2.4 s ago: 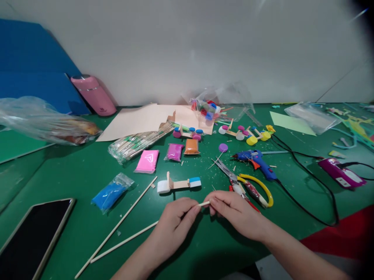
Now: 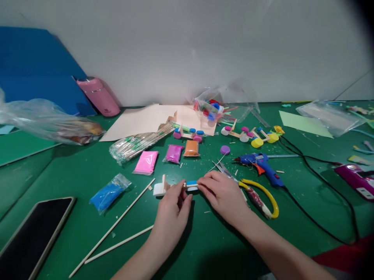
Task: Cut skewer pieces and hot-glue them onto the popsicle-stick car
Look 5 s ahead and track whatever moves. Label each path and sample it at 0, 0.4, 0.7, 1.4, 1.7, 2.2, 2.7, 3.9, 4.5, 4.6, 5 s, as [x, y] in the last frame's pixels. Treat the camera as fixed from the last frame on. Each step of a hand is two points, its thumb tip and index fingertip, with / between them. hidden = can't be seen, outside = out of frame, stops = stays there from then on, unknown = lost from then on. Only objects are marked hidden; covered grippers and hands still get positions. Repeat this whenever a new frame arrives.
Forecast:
short wooden skewer piece: [191, 186] [192, 186] [192, 185] [194, 184] [194, 185] [194, 184] [194, 184] [187, 218] [189, 226] stops
red and yellow handled scissors: [245, 192] [245, 192] [245, 192] [245, 192] [245, 192] [245, 192] [245, 192] [245, 192] [245, 197] [252, 199] [244, 249]
left hand: [190, 194]/[190, 186] [189, 193]/[191, 185] [190, 193]/[190, 185] [190, 194]/[189, 184] [189, 194]/[189, 183] [190, 194]/[189, 183] [190, 193]/[188, 183] [190, 217]/[198, 221] [191, 224]/[198, 236] stops
right hand: [201, 186]/[196, 186] [201, 186]/[196, 185] [202, 184]/[195, 184] [202, 184]/[198, 177] [203, 184]/[198, 177] [203, 184]/[198, 179] [203, 184]/[198, 179] [219, 219]/[218, 217] [255, 211]/[253, 192] [261, 215]/[255, 195] outside/[235, 229]

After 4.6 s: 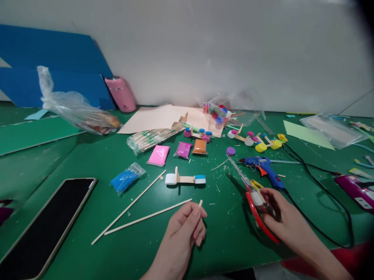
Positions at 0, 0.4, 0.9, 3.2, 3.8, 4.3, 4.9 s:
short wooden skewer piece: [199, 206] [200, 204] [201, 207] [203, 205] [209, 211] [209, 219] [209, 215]
red and yellow handled scissors: [254, 195] [245, 235] [235, 243] hidden [233, 247] [230, 251] [235, 247]
left hand: [201, 206]/[206, 218] [201, 205]/[206, 215] [200, 213]/[207, 218] [206, 209]/[209, 217] [207, 217]/[212, 227] [206, 220]/[203, 232] [207, 217]/[206, 228]
right hand: [261, 210]/[257, 192] [249, 269]/[237, 218] [243, 266]/[227, 221] unknown

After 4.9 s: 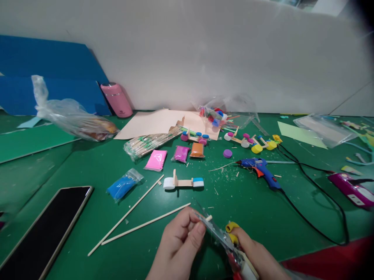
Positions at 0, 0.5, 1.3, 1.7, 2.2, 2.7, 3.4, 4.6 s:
short wooden skewer piece: [207, 220] [204, 221] [198, 214] [203, 222] hidden hidden [201, 218] [199, 221]
red and yellow handled scissors: [235, 251] [232, 247] [230, 241] [231, 242] [228, 243] [228, 243] [228, 245] [230, 248]
left hand: [205, 222]/[204, 233] [200, 219]/[196, 233] [202, 219]/[203, 226] [196, 220]/[200, 237] unknown
right hand: [230, 264]/[222, 242] [234, 266]/[223, 230] [225, 261]/[224, 236] [227, 254]/[220, 232] [226, 261]/[215, 230] [225, 264]/[211, 226] [223, 269]/[211, 228] [221, 264]/[217, 238]

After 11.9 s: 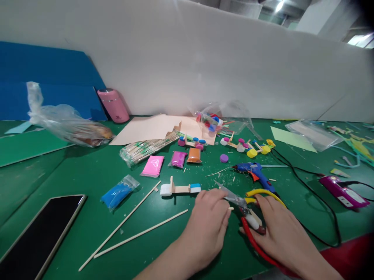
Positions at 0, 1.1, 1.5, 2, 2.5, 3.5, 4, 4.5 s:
short wooden skewer piece: [230, 209] [189, 204] [190, 204] [191, 205] [191, 208] [201, 218] [205, 222] [196, 215]
red and yellow handled scissors: [250, 215] [224, 227] [223, 227] [223, 229] [225, 234] [246, 202] stops
left hand: [225, 210]/[233, 212] [189, 208]/[196, 210] [188, 208]/[194, 209] [190, 209]/[195, 211] [193, 209]/[197, 220] [205, 222]/[216, 217] [207, 225]/[207, 235] [199, 213]/[199, 222]
right hand: [248, 220]/[252, 199] [223, 250]/[221, 216] [223, 250]/[219, 218] [221, 251]/[221, 226] [220, 253]/[225, 236] [250, 213]/[254, 198] [218, 228]/[210, 219] [207, 210]/[200, 210]

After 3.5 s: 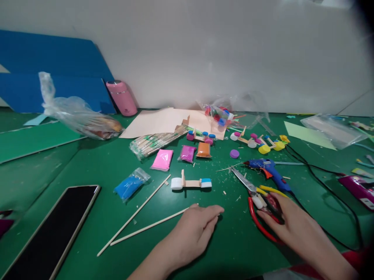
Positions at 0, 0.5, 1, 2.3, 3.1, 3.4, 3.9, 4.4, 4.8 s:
short wooden skewer piece: [214, 213] [218, 218] [209, 210] [196, 195] [206, 198] [206, 198] [213, 198] [210, 186] [204, 188]
long wooden skewer: [154, 225] [154, 225] [154, 225] [157, 231] [177, 212] [175, 213] [188, 218] [216, 228] [205, 227]
left hand: [219, 218]/[229, 213] [220, 220]/[220, 230] [212, 208]/[212, 217] [200, 191]/[201, 200] [205, 199]/[205, 211] [205, 201]/[206, 212] [213, 201]/[214, 211] [214, 186]/[215, 190] [208, 187]/[210, 188]
right hand: [262, 210]/[267, 195] [232, 224]/[223, 215] [220, 206]/[213, 205] [197, 214]/[197, 212] [212, 203]/[211, 207] [206, 229]/[206, 224] [217, 211]/[214, 214] [217, 189]/[216, 196] [206, 196]/[206, 194]

